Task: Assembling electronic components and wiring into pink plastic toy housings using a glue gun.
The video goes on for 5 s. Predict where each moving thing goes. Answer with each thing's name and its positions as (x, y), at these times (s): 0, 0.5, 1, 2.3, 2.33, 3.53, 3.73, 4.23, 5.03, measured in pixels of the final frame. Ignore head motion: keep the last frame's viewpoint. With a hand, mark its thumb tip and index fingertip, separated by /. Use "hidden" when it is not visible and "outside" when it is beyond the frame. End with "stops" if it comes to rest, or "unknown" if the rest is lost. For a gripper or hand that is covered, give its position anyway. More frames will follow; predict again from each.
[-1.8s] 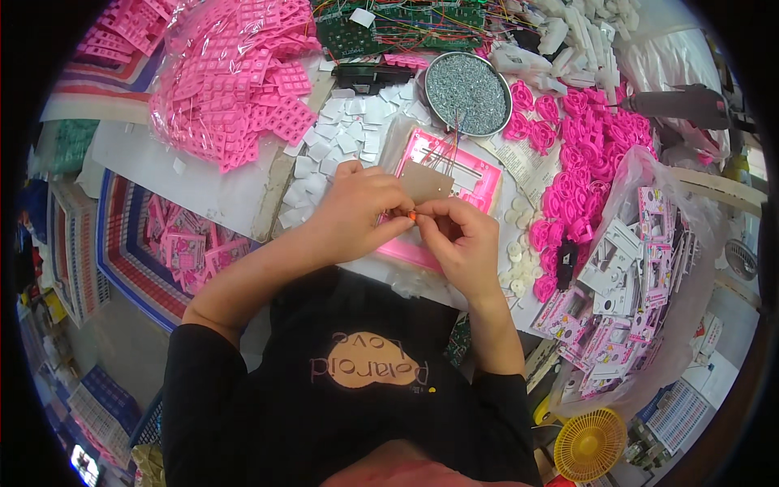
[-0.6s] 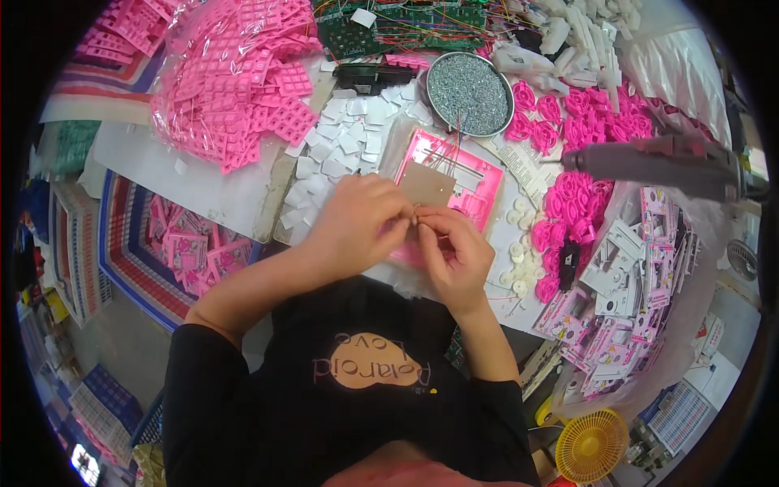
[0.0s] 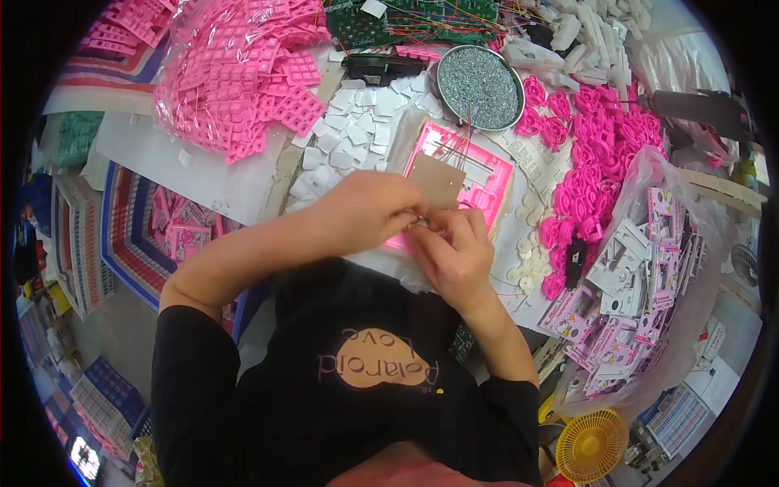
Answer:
small brown circuit board: (420, 223) (408, 222) (402, 220) hidden hidden (408, 222) stops
thin circuit board wires: (456, 146) (456, 146) (456, 146) (456, 146) (456, 146) (456, 146) (456, 146) (467, 149) (474, 166)
left hand: (411, 219)/(413, 209) (382, 168)/(379, 147) (391, 169)/(379, 169) (394, 251)/(411, 220) (395, 251)/(412, 220) (418, 285)/(447, 266) (420, 281)/(449, 264) (452, 149)/(456, 129) (458, 159)/(467, 150)
right hand: (418, 238)/(425, 229) (418, 253)/(415, 230) (410, 253)/(409, 216) (450, 272)/(461, 270) (450, 272)/(461, 272) (453, 302)/(452, 272) (473, 247)/(474, 236) (461, 160)/(473, 165) (481, 190)/(485, 187)

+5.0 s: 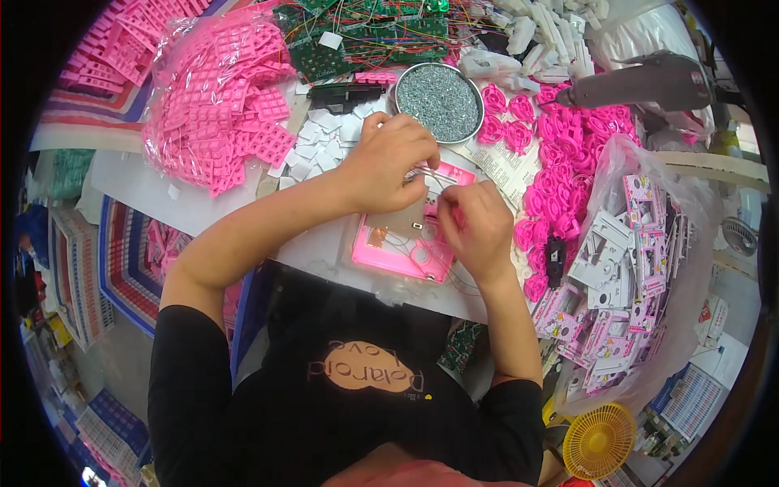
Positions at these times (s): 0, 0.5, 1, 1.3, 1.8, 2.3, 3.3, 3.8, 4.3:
thin circuit board wires: (435, 178) (428, 208) (443, 221) (442, 202) (434, 196) (433, 199) (429, 161) (426, 181) (409, 176)
left hand: (423, 173)/(430, 164) (428, 187)/(430, 182) (428, 203)/(427, 198) (427, 185)/(426, 173) (430, 183)/(423, 177) (430, 184)/(426, 177) (419, 166)/(416, 161) (416, 180)/(417, 176) (397, 180)/(400, 174)
right hand: (447, 201)/(450, 197) (432, 223)/(438, 225) (439, 226)/(446, 221) (455, 217)/(455, 206) (439, 203)/(446, 200) (442, 225)/(435, 212) (439, 168)/(443, 158) (465, 144)/(465, 119) (489, 110)/(507, 73)

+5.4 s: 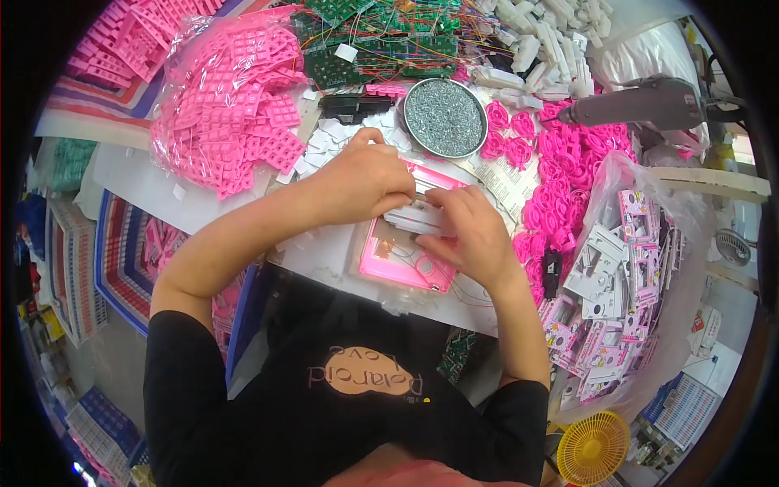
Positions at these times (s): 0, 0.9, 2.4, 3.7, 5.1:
gray electric screwdriver: (635, 106) (635, 106) (584, 299) (520, 280) (639, 183)
long white plastic part: (416, 218) (403, 222) (412, 233) (416, 223) (429, 188)
left hand: (403, 202)/(403, 196) (412, 204)/(405, 200) (423, 240)/(430, 231) (402, 241)/(408, 213) (405, 226)/(416, 183)
right hand: (430, 239)/(432, 198) (422, 242)/(424, 218) (511, 301)/(533, 250) (423, 256)/(440, 219) (446, 206)/(451, 183)

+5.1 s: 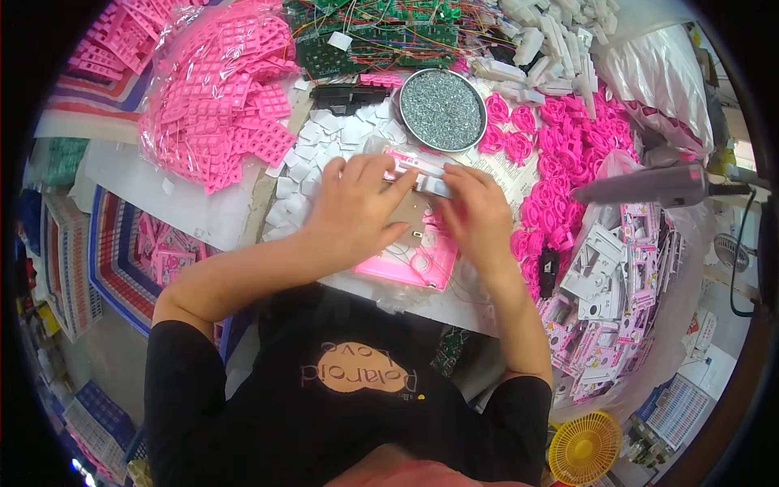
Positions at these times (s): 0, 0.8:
gray electric screwdriver: (645, 187) (602, 121)
left hand: (400, 221)/(413, 177) (449, 116)/(435, 108)
right hand: (444, 202)/(450, 178) (560, 140)/(552, 62)

